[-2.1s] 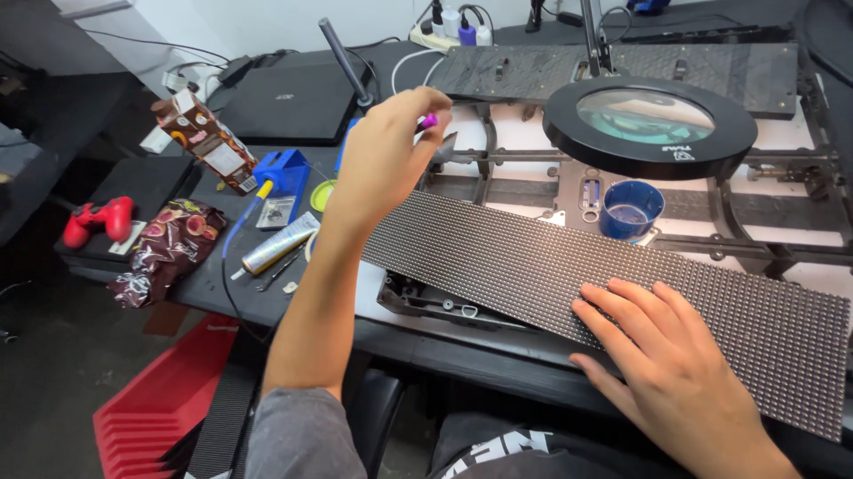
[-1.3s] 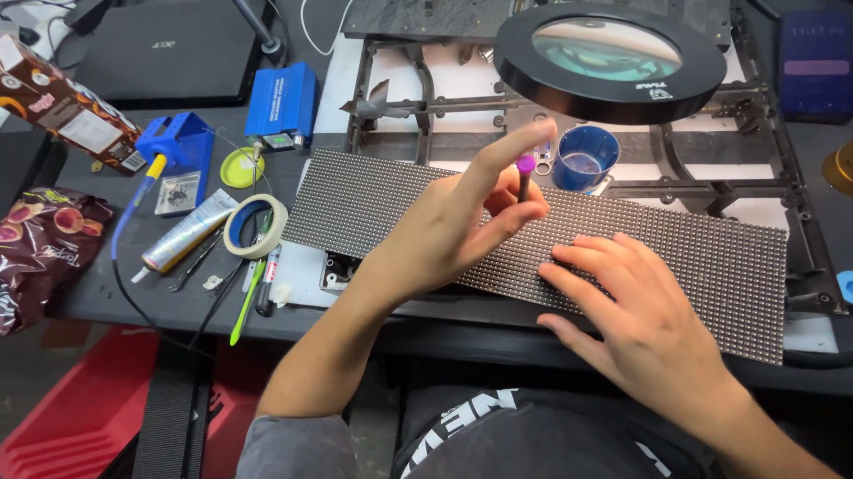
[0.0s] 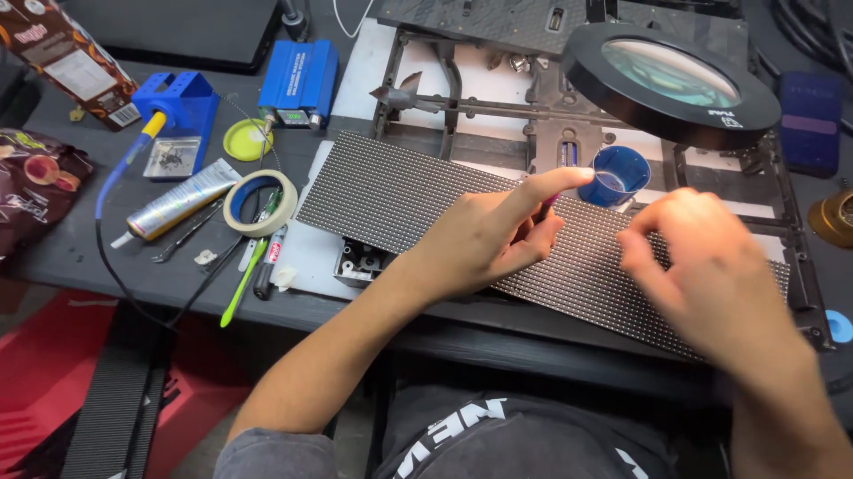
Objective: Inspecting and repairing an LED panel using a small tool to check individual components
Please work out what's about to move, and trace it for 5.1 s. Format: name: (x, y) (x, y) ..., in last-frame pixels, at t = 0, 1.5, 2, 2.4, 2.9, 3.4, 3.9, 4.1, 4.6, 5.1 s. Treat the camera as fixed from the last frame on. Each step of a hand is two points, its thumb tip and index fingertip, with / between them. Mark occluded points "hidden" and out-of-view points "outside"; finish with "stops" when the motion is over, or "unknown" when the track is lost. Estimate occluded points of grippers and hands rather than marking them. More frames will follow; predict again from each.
small screwdriver with magenta cap: (545, 209) hidden hidden (571, 247) (564, 258) (565, 231) (565, 227) (562, 209) (557, 184) (570, 197)
left hand: (552, 229)/(581, 175) (570, 278)/(614, 236) (579, 303)/(632, 246) (568, 272)/(631, 237) (574, 305)/(630, 219) (567, 256)/(619, 200) (561, 249)/(618, 198) (572, 240)/(603, 166) (561, 211)/(586, 143) (573, 215)/(614, 163)

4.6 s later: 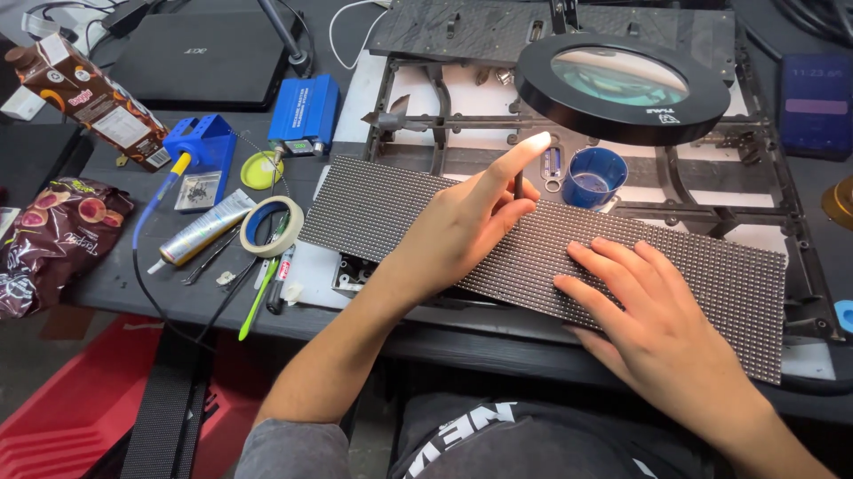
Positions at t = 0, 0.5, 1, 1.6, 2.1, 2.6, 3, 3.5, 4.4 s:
small screwdriver with magenta cap: (518, 185) (531, 197) (533, 192) (543, 196) (538, 194) (543, 193) (546, 197) (536, 188) (539, 173)
left hand: (528, 211)/(537, 145) (540, 214)/(561, 161) (550, 214)/(563, 151) (543, 215)/(579, 159) (555, 218)/(574, 151) (546, 211)/(579, 155) (544, 217)/(584, 154) (546, 204)/(560, 148) (530, 189)/(554, 137)
right hand: (572, 332)/(562, 282) (575, 333)/(565, 280) (576, 334)/(566, 281) (597, 332)/(566, 282) stops

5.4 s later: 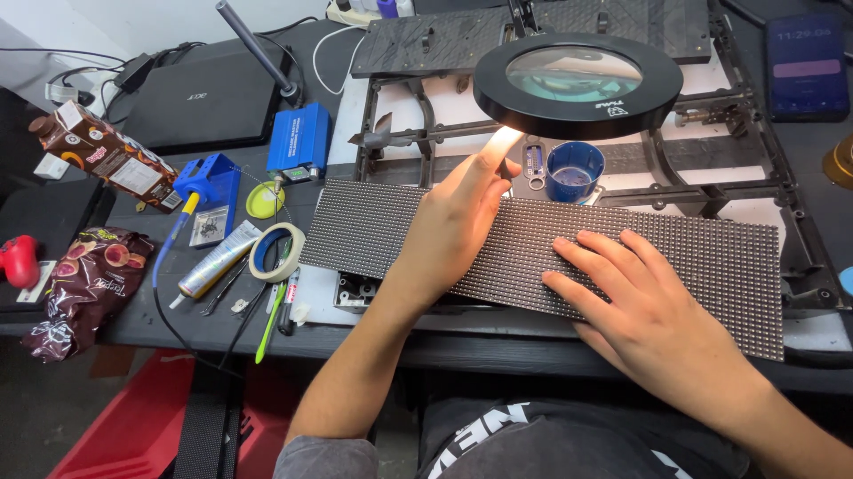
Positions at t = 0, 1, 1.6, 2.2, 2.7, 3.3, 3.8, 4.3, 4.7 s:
left hand: (501, 188)/(509, 135) (515, 187)/(540, 147) (518, 186)/(533, 162) (521, 202)/(518, 129) (524, 217)/(520, 132) (516, 190)/(515, 126) (518, 198)/(518, 134) (524, 202)/(514, 132) (529, 195)/(535, 142)
right hand: (579, 327)/(550, 279) (585, 328)/(552, 286) (570, 281)/(556, 251) (567, 274)/(558, 249) (567, 284)/(556, 255) (566, 291)/(554, 260) (565, 299)/(549, 266) (565, 319)/(545, 279) (579, 336)/(549, 291)

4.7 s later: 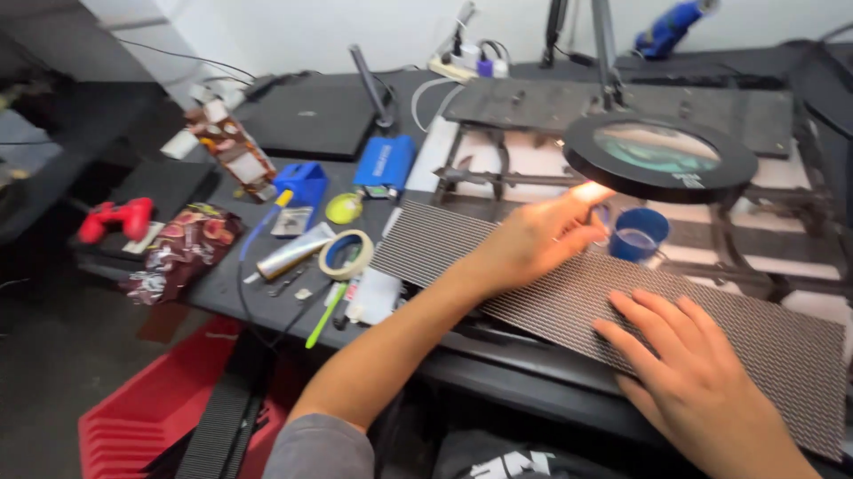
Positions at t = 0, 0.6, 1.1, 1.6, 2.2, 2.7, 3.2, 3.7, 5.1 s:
small screwdriver with magenta cap: (588, 217) (569, 206) (578, 235) (584, 237) (651, 225) (567, 255) (625, 229) (577, 276) (588, 336)
left hand: (599, 236)/(612, 191) (570, 218)/(589, 192) (586, 242)/(571, 235) (587, 246)/(579, 236) (652, 234)/(650, 219) (580, 276)/(584, 261) (636, 246)/(623, 232) (588, 295)/(585, 282) (594, 354)/(596, 341)
right hand: (624, 380)/(603, 326) (629, 380)/(612, 327) (631, 380)/(616, 328) (637, 379)/(619, 326) (645, 380)/(625, 329) (641, 376)/(624, 327) (639, 377)/(622, 326) (641, 374)/(623, 327) (632, 379)/(619, 320)

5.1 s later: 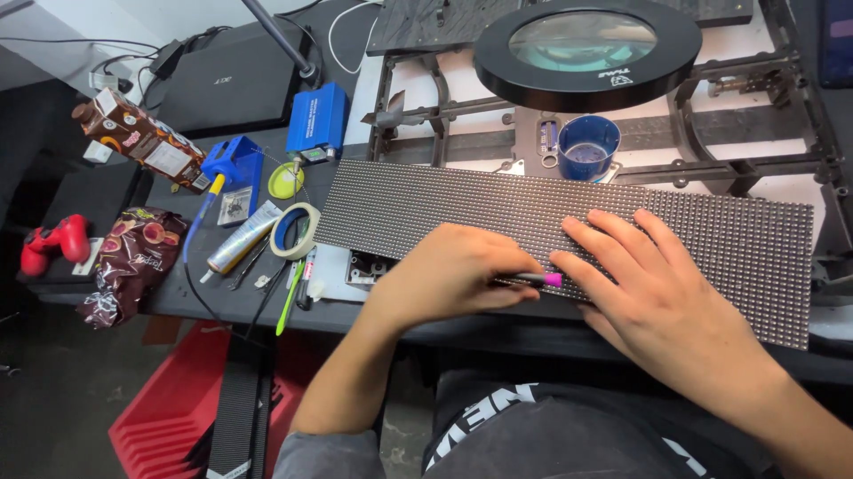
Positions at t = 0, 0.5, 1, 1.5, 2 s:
small screwdriver with magenta cap: (528, 278) (490, 174) (520, 157) (542, 165) hidden
left hand: (535, 297)/(538, 281) (515, 186)/(512, 214) (543, 184)/(514, 108) (554, 193)/(551, 125) (567, 220)/(585, 163)
right hand: (584, 311)/(560, 253) (559, 308)/(581, 250) (574, 304)/(577, 257) (575, 309)/(578, 258) (573, 299)/(574, 259)

